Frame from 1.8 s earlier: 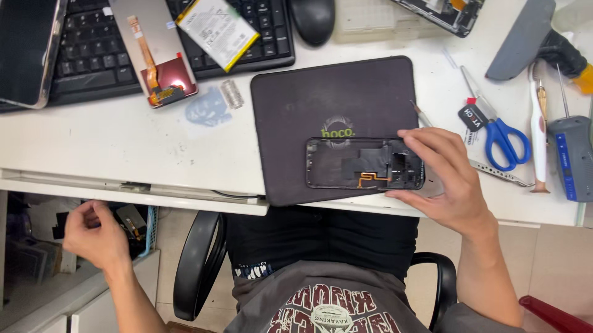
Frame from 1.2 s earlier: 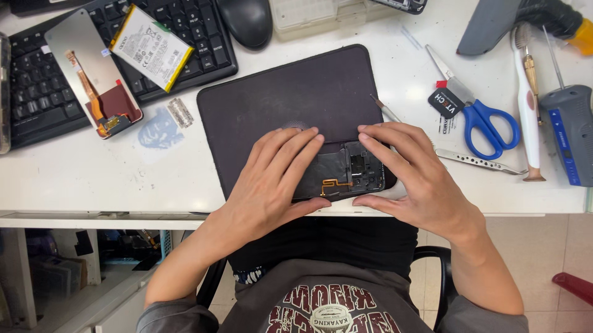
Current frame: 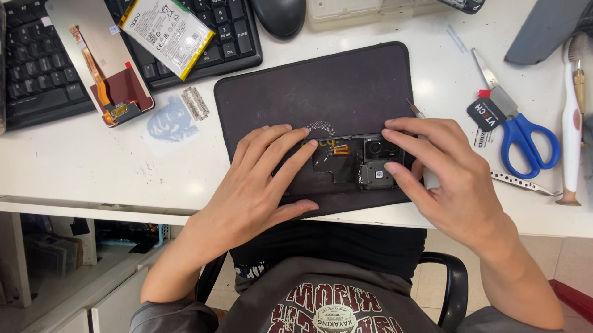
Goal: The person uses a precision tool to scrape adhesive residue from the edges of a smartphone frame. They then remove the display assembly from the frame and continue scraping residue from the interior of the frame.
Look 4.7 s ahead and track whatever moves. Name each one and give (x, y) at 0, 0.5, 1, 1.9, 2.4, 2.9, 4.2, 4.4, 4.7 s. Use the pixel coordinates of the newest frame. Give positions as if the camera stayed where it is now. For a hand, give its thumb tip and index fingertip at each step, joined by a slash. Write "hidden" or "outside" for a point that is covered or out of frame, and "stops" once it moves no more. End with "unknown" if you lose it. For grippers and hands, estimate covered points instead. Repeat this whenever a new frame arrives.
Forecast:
silver precision knife: (428, 130) (428, 130) (428, 130) (428, 130) (428, 130) (428, 130) (414, 173) (378, 165) (364, 166)
left hand: (313, 208)/(312, 144) (313, 202)/(321, 142) (322, 199)/(325, 140) (304, 209)/(293, 135) (294, 206)/(290, 146) (292, 211)/(289, 147) (292, 214)/(277, 165) stops
right hand: (390, 167)/(388, 135) (377, 188)/(380, 148) (370, 186)/(372, 148) (492, 167)/(501, 148) (564, 164)/(570, 150) (531, 162)/(539, 148) (429, 169)/(426, 168) (401, 165)/(395, 164) (359, 164)/(372, 159)

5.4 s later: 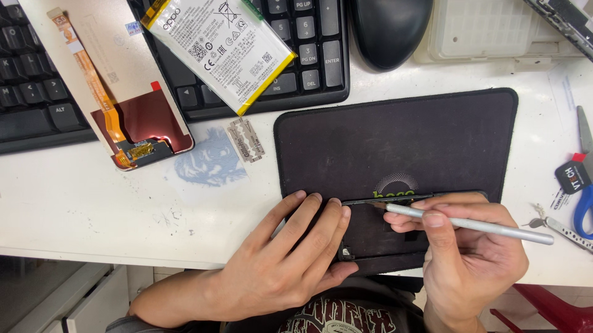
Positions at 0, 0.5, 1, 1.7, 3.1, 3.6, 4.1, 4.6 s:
silver precision knife: (461, 222) (455, 222) (446, 222) (448, 225) (433, 193) (411, 157) (399, 146) (390, 140)
left hand: (350, 266)/(340, 212) (349, 263)/(338, 212) (347, 265)/(336, 213) (349, 261)/(334, 218) (346, 258)/(335, 219) (347, 261)/(332, 228) (353, 263)/(315, 210) (352, 265)/(327, 205)
right hand: (434, 205)/(438, 208) (429, 205)/(433, 208) (425, 205)/(429, 207) (416, 205)/(418, 209) (403, 188)/(398, 187) (379, 180)/(373, 177) (371, 177)/(366, 175) (367, 171)/(362, 172)

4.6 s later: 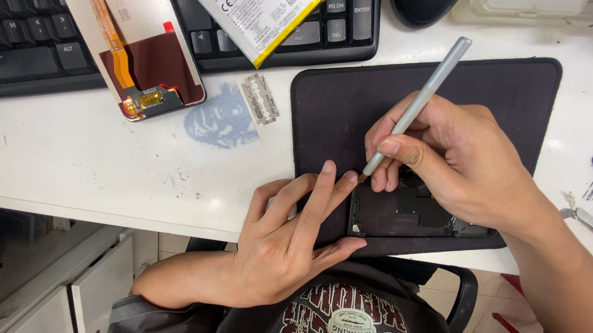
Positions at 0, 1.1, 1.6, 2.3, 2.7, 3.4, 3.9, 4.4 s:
silver precision knife: (414, 110) (392, 129) (410, 107) (406, 119) (403, 114) (395, 133) (419, 103) (426, 101)
left hand: (362, 244)/(340, 175) (362, 243)/(337, 176) (360, 241)/(336, 174) (361, 241)/(334, 172) (360, 239)/(335, 174) (359, 241)/(332, 174) (358, 238)/(334, 176) (359, 241)/(351, 210)
right hand: (386, 140)/(380, 143) (374, 156)/(369, 154) (381, 143)/(375, 144) (378, 150)/(375, 151) (372, 152)/(369, 152) (369, 170)/(361, 167) (383, 147)/(375, 145) (391, 137)/(383, 136)

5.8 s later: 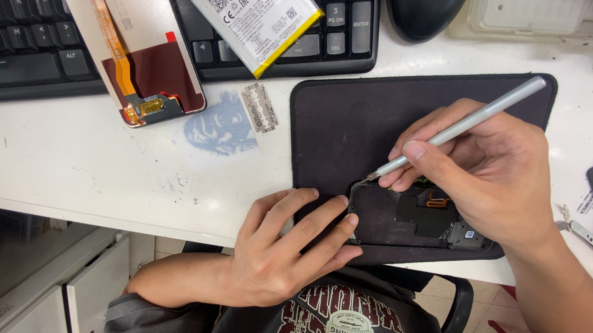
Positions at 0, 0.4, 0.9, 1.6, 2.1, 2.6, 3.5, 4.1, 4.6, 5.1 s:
black smartphone frame: (424, 216) (425, 213) (425, 216) (422, 215) (426, 215) (425, 220) (422, 219) (425, 216) (431, 221) (445, 217)
silver precision knife: (454, 131) (449, 130) (443, 132) (433, 132) (431, 141) (441, 140) (424, 150) (378, 176) (451, 192) (494, 280)
left hand: (355, 250)/(348, 219) (357, 247)/(349, 216) (358, 248)/(349, 217) (357, 248)/(348, 217) (358, 249)/(349, 218) (359, 252)/(326, 189) (355, 249)/(339, 185) (354, 247)/(326, 178) (348, 263)/(355, 200) (349, 246)/(363, 226)
right hand: (414, 144)/(413, 143) (411, 140)/(407, 139) (408, 144)/(401, 142) (401, 151)/(395, 145) (394, 162)/(391, 157) (400, 160)/(395, 157) (388, 175)/(381, 171) (363, 200)/(351, 183) (418, 229)/(411, 208) (449, 258)/(460, 251)

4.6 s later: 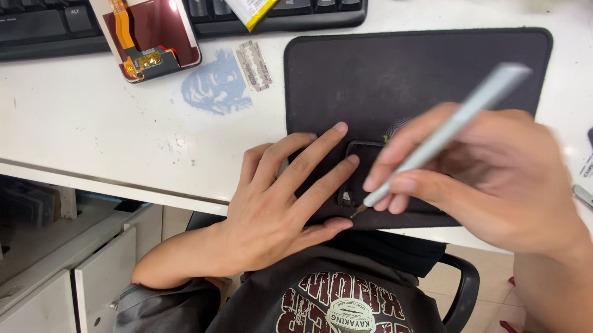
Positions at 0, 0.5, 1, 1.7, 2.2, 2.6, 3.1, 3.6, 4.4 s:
black smartphone frame: (422, 179) (437, 177) (436, 179) (434, 183) (431, 184) (433, 184) (431, 183) stops
silver precision knife: (437, 142) (490, 245) (473, 242) (435, 237) (432, 237) (426, 241) (428, 237) (466, 242) (501, 237)
left hand: (341, 229)/(345, 159) (341, 209)/(354, 187) (327, 211)/(353, 188) (328, 205)/(353, 186) (326, 204)/(351, 187) (326, 204)/(350, 187) (325, 204)/(350, 187) (324, 205)/(352, 186) (330, 200)/(352, 182)
right hand: (407, 184)/(398, 162) (445, 226)/(455, 218) (427, 227)/(433, 216) (395, 224)/(401, 216) (394, 222)/(398, 214) (388, 225)/(394, 216) (387, 223)/(392, 213) (425, 225)/(430, 217) (456, 217)/(461, 209)

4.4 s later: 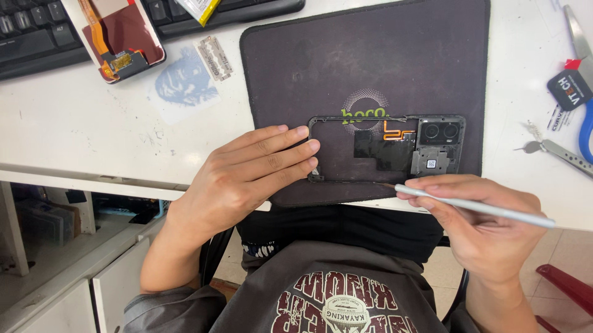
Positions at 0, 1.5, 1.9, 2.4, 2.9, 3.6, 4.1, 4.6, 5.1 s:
silver precision knife: (468, 204) (437, 198) (440, 194) (427, 195) (434, 196) (440, 201) (417, 199) (412, 202) (410, 200)
right hand: (424, 190)/(427, 182) (402, 189)/(402, 179) (401, 189)/(403, 178) (395, 190)/(394, 179) (398, 189)/(397, 178) (403, 194)/(405, 184) (388, 195)/(387, 182) (378, 196)/(378, 182) (379, 197)/(377, 181)

